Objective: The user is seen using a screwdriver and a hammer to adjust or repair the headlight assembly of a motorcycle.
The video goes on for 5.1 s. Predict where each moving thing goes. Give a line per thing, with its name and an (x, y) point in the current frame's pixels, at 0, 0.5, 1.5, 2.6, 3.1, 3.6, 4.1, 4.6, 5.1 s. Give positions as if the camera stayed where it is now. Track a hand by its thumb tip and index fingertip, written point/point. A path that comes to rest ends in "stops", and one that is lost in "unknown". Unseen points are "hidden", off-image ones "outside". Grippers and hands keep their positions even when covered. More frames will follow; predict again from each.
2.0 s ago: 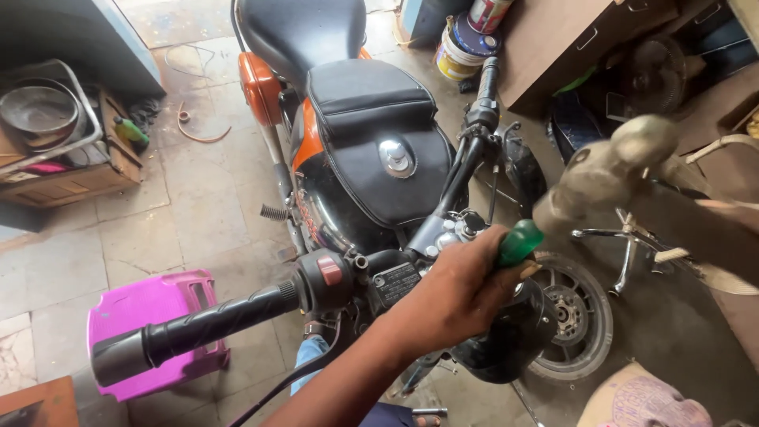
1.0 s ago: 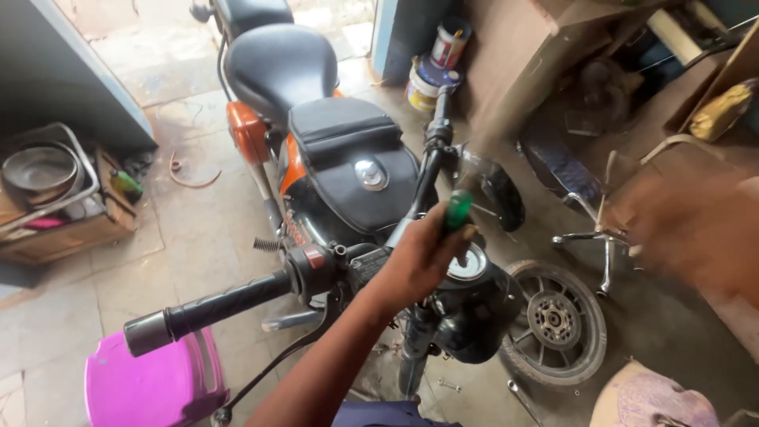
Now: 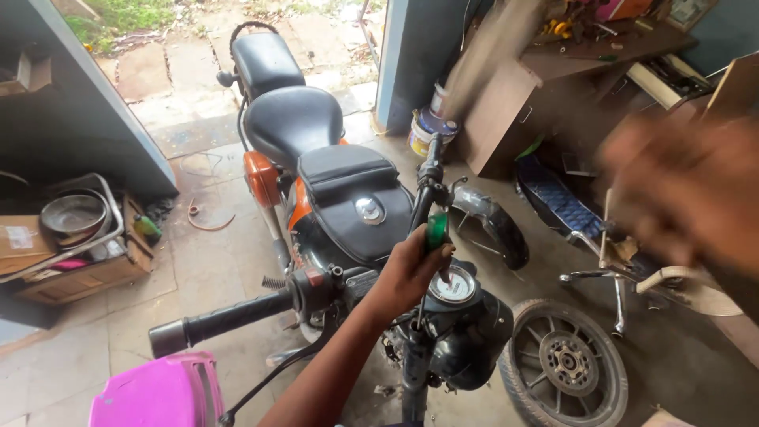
ball-peen hammer: (569, 113) (574, 95) (553, 119) hidden hidden hidden (524, 158) (577, 66) (599, 51)
right hand: (619, 199)/(614, 187) (588, 170)/(582, 173) (609, 193)/(595, 158) unknown

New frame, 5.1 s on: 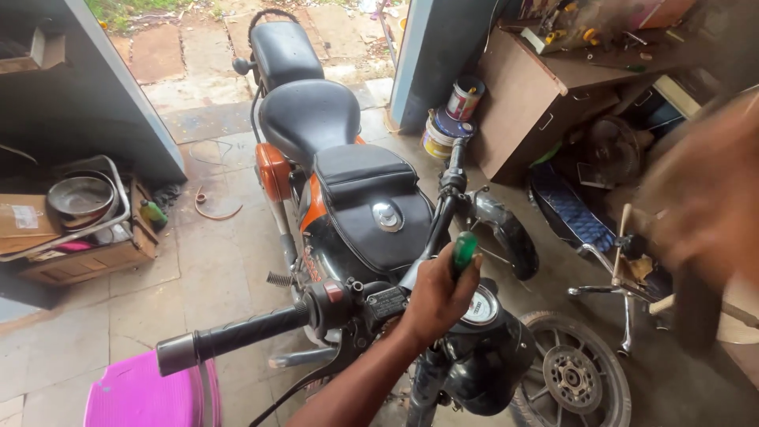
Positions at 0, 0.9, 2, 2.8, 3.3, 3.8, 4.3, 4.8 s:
ball-peen hammer: (676, 71) (551, 218) (542, 236) (545, 230) (583, 172) (580, 193) (578, 212) (557, 230)
right hand: (581, 231)/(608, 252) (575, 238)/(594, 247) (563, 255)/(583, 259) (568, 249)/(575, 250) (618, 226)/(629, 234) (519, 246)/(524, 234) (630, 271)/(633, 260) (578, 255)/(594, 279)

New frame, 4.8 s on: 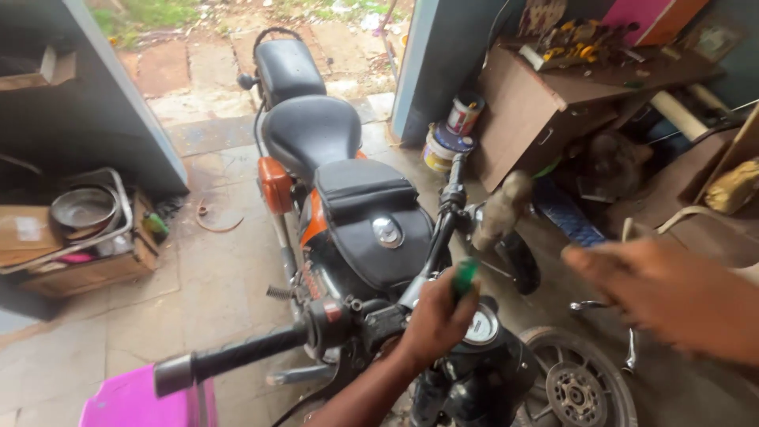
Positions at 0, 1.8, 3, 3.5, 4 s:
green-handled screwdriver: (461, 283) (461, 271) (465, 280) (472, 306) (459, 317)
left hand: (480, 286)/(472, 291) (482, 278)/(475, 290) (486, 277)/(477, 268) (489, 277)/(485, 284) (480, 289)/(462, 295)

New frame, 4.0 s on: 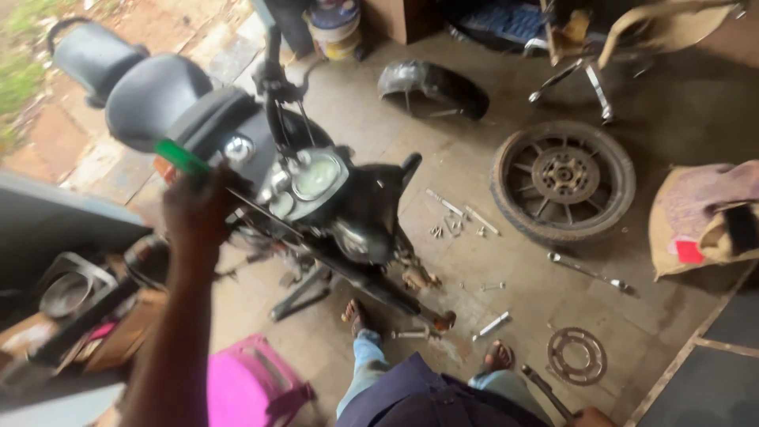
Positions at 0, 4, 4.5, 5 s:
green-handled screwdriver: (235, 195) (163, 206) (202, 217) (326, 185)
left hand: (223, 162)/(229, 175) (113, 178)/(130, 169) (67, 176)/(111, 171) (231, 118)/(265, 119)

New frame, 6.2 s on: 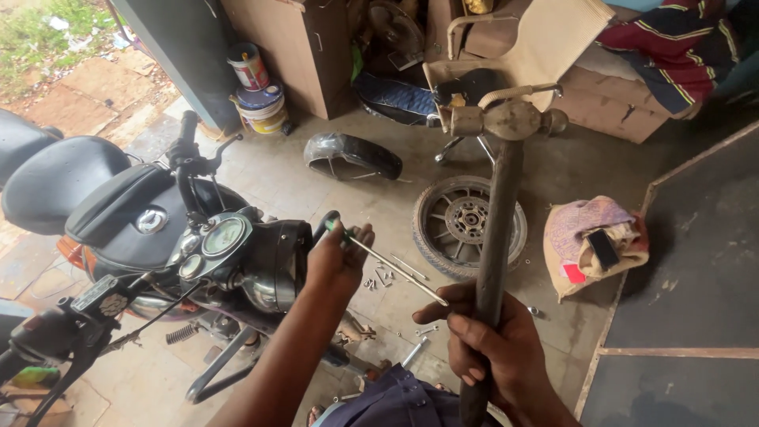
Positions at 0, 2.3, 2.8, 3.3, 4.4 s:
green-handled screwdriver: (377, 256) (481, 374) (492, 369) outside (332, 391)
ball-peen hammer: (498, 237) (501, 373) (485, 358) stops
right hand: (461, 319)/(445, 295) (491, 391)/(492, 399) (499, 392)/(507, 399) outside outside

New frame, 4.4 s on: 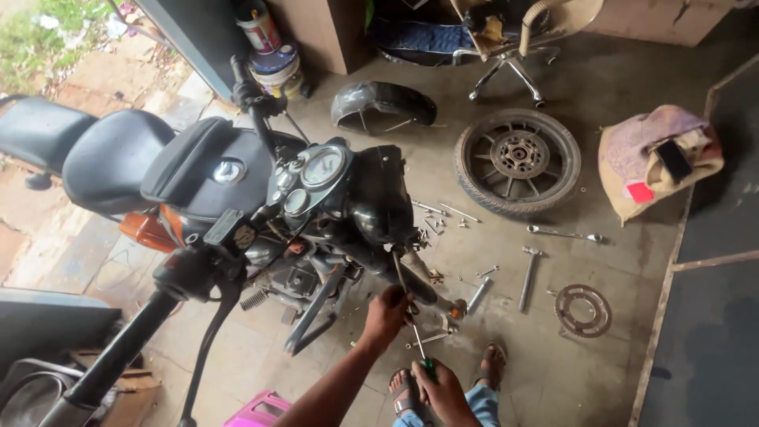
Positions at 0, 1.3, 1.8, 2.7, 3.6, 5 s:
left hand: (411, 295)/(412, 297) (401, 150)/(395, 140) (427, 144)/(393, 154) (419, 300)/(415, 307) (415, 289)/(418, 296) (415, 283)/(418, 291)
right hand: (414, 369)/(414, 380) (417, 344)/(405, 366) (413, 344)/(413, 369) (430, 350)/(418, 353) (437, 368)/(415, 357) (435, 364)/(413, 358)

